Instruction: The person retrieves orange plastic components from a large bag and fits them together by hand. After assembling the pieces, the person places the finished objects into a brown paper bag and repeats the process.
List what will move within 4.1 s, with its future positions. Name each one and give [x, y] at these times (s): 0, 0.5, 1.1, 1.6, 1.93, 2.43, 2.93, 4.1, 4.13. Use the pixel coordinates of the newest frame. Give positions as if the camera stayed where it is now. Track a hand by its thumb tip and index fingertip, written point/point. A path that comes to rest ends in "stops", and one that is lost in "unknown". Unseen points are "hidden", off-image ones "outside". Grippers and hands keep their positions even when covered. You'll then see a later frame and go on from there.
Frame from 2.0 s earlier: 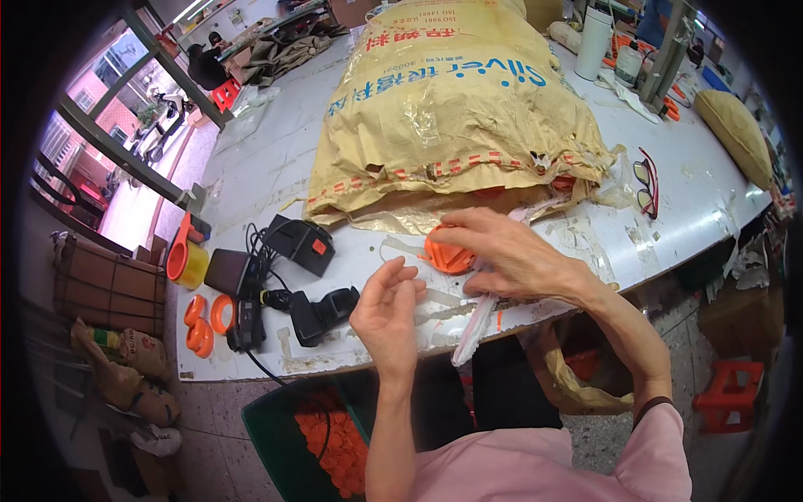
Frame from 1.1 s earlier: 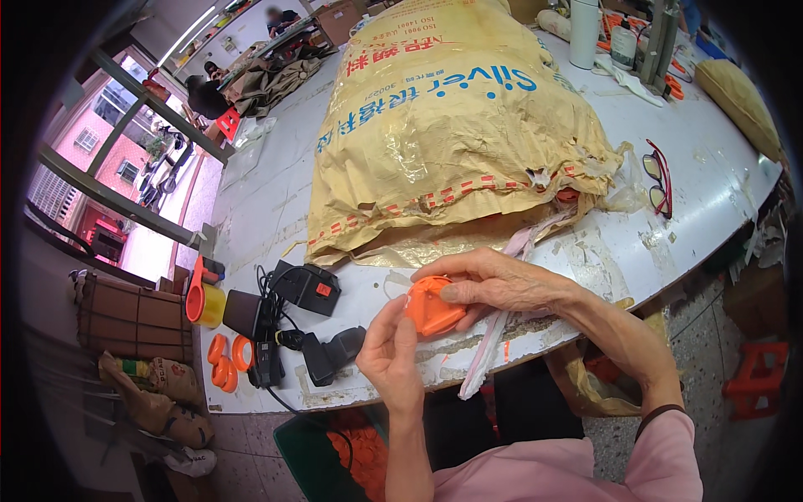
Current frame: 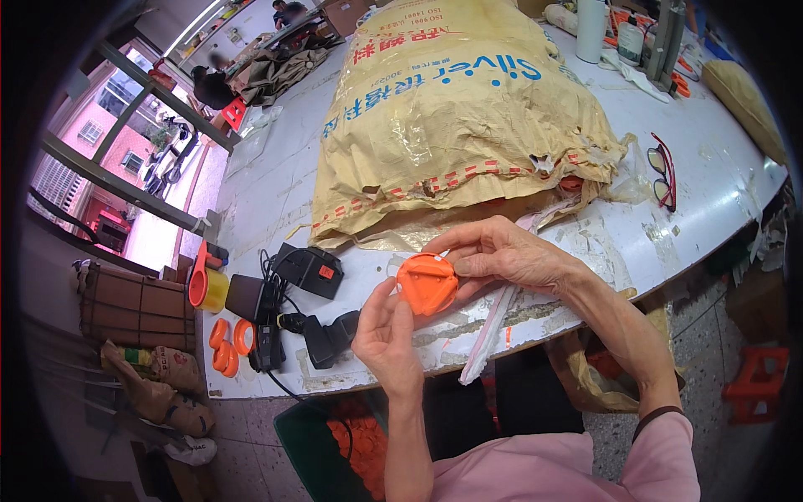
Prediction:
orange plastic disc with triangular insert: [427, 284] [426, 286] [430, 284] [435, 282] [438, 307] [400, 444] hidden hidden hidden
left hand: [403, 302]/[390, 279] [400, 301]/[388, 279] [413, 306]/[397, 282] [419, 305]/[407, 284] [415, 332]/[403, 310] [395, 457]/[389, 449] [393, 461]/[384, 455] [412, 324]/[406, 304] [411, 324]/[405, 305]
right hand: [451, 269]/[429, 255] [455, 283]/[427, 254] [457, 286]/[431, 255] [460, 283]/[432, 253] [467, 278]/[440, 253] [476, 272]/[457, 239] [460, 249]/[446, 230] [377, 235]/[370, 219] [378, 237]/[371, 222]

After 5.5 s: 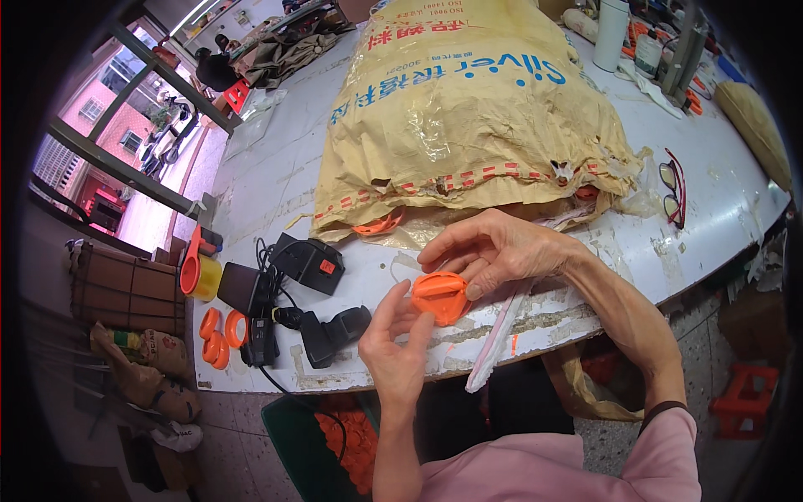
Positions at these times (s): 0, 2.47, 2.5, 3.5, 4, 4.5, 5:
orange plastic disc with triangular insert: [440, 297] [408, 304] [411, 300] [599, 359] hidden hidden hidden
left hand: [428, 315]/[405, 284] [395, 319]/[387, 297] [389, 322]/[382, 300] [436, 309]/[431, 284] [444, 316]/[442, 291] [459, 316]/[459, 302] [463, 319]/[464, 302]
right hand: [471, 303]/[426, 262] outside outside [601, 357]/[599, 345] [616, 372]/[612, 366] [467, 259]/[450, 237] [400, 233]/[381, 207]

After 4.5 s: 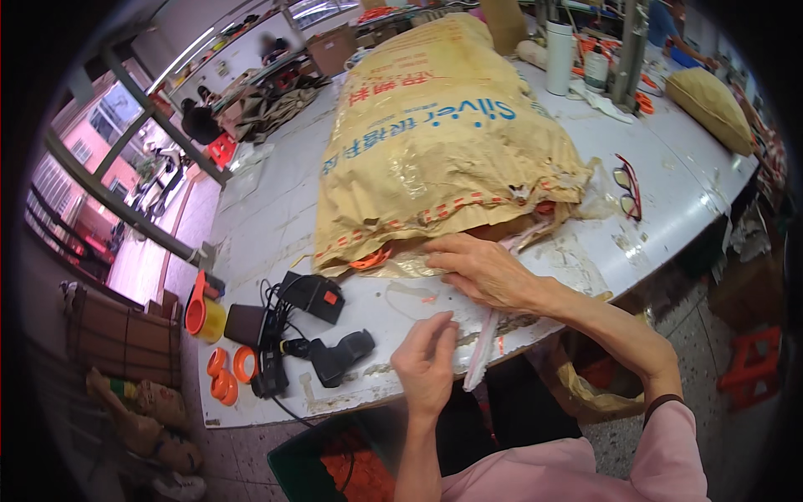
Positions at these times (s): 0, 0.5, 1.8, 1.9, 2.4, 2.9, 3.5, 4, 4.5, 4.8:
orange plastic disc with triangular insert: [369, 259] [370, 258] [420, 271] [419, 269] [416, 282] [419, 304] [419, 305] [415, 301] stops
orange plastic disc with triangular insert: hidden hidden [416, 290] [415, 292] [426, 271] stops
left hand: [449, 331]/[448, 318] [454, 333]/[453, 318] [442, 333]/[438, 321] [431, 331]/[424, 314] [422, 323]/[387, 298] [410, 323]/[388, 302] [412, 325]/[388, 304] [416, 325]/[385, 303] [413, 327]/[382, 306] [408, 327]/[379, 305]
right hand: [451, 281]/[434, 264] [390, 268]/[371, 246] [441, 293]/[423, 259] [438, 290]/[421, 258] [431, 294]/[434, 285] [449, 319]/[422, 297] [451, 302]/[410, 289] [443, 291]/[412, 281] stops

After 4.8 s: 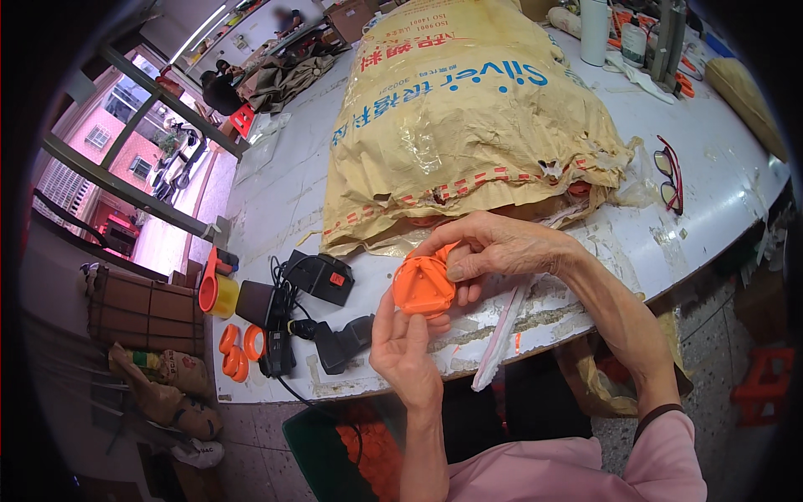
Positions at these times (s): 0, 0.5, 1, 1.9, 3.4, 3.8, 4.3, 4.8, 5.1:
orange plastic disc with triangular insert: [424, 287] [422, 289] [427, 286] [427, 287] [426, 283] [427, 294] [442, 408] [402, 467] hidden
left hand: [418, 313]/[389, 287] [416, 313]/[390, 286] [429, 314]/[396, 285] [430, 314]/[403, 287] [428, 311]/[402, 282] [421, 322]/[400, 293] [430, 427]/[423, 402] [401, 470]/[397, 467] [403, 461]/[392, 456]
right hand: [456, 276]/[424, 261] [456, 277]/[423, 264] [455, 272]/[424, 267] [453, 277]/[422, 269] [447, 270]/[428, 270] [457, 278]/[435, 275] [461, 276]/[440, 265] [459, 278]/[446, 260] [454, 267]/[439, 247]

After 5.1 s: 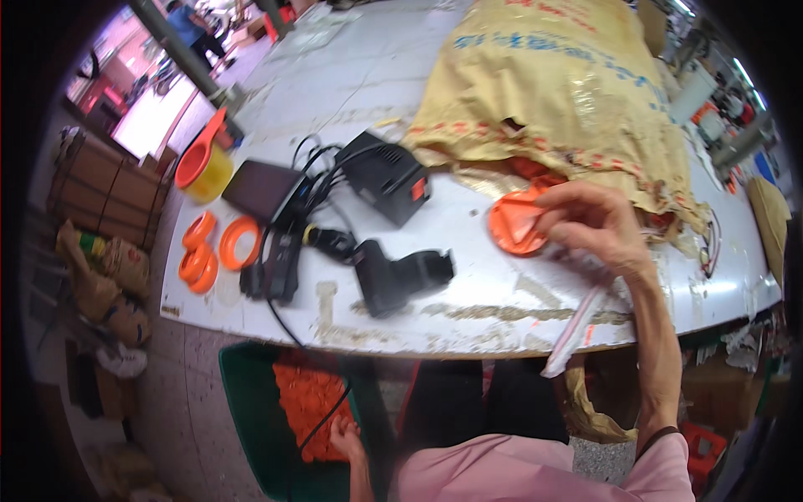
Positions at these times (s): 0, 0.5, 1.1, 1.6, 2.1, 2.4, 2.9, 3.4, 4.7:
orange plastic disc with triangular insert: [519, 222] [499, 200] [532, 251] [521, 265] [519, 267] [521, 266] [518, 264] [517, 265] [515, 258]
left hand: [349, 423]/[337, 415] [485, 406]/[489, 389] [496, 285]/[468, 240] [492, 283]/[486, 255] [494, 286]/[483, 257] [493, 288]/[482, 256] [493, 284]/[479, 254] [491, 279]/[476, 250] [490, 278]/[475, 244]
right hand: [555, 233]/[541, 205] [516, 234]/[514, 185] [564, 259]/[542, 236] [578, 265]/[539, 241] [564, 268]/[537, 239] [572, 267]/[536, 238] [566, 268]/[535, 238] [565, 272]/[528, 234] [551, 278]/[522, 233]

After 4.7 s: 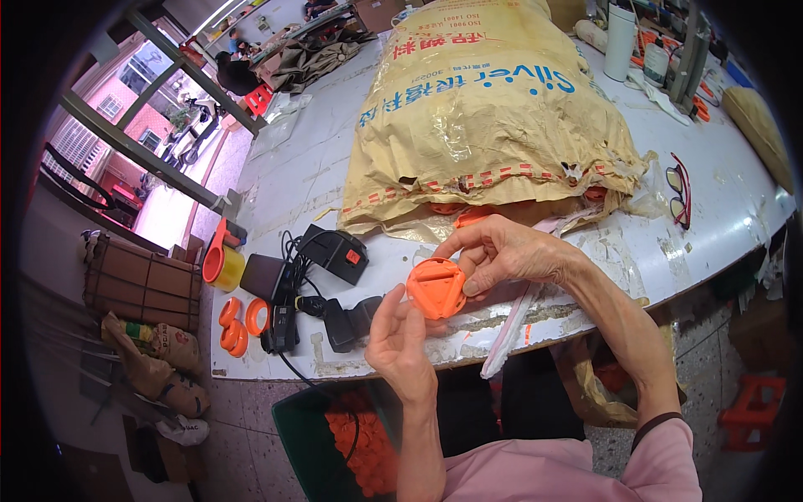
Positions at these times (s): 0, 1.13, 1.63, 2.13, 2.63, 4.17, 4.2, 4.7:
orange plastic disc with triangular insert: [437, 287] [432, 296] [436, 295] [432, 295] [432, 305] hidden hidden hidden
orange plastic disc with triangular insert: [445, 207] [445, 207] [445, 207] [445, 207] [445, 207] [442, 205] [443, 205] [433, 231]
left hand: [414, 309]/[402, 286] [407, 311]/[394, 288] [411, 314]/[397, 291] [409, 314]/[395, 290] [409, 325]/[395, 301] [420, 402]/[417, 388] [423, 393]/[422, 377] [439, 323]/[424, 294]
right hand: [468, 296]/[440, 265] [468, 315]/[430, 282] [468, 310]/[433, 276] [464, 308]/[427, 266] [471, 318]/[427, 279] [447, 216]/[446, 201] [445, 218]/[445, 203] [445, 235]/[430, 218]

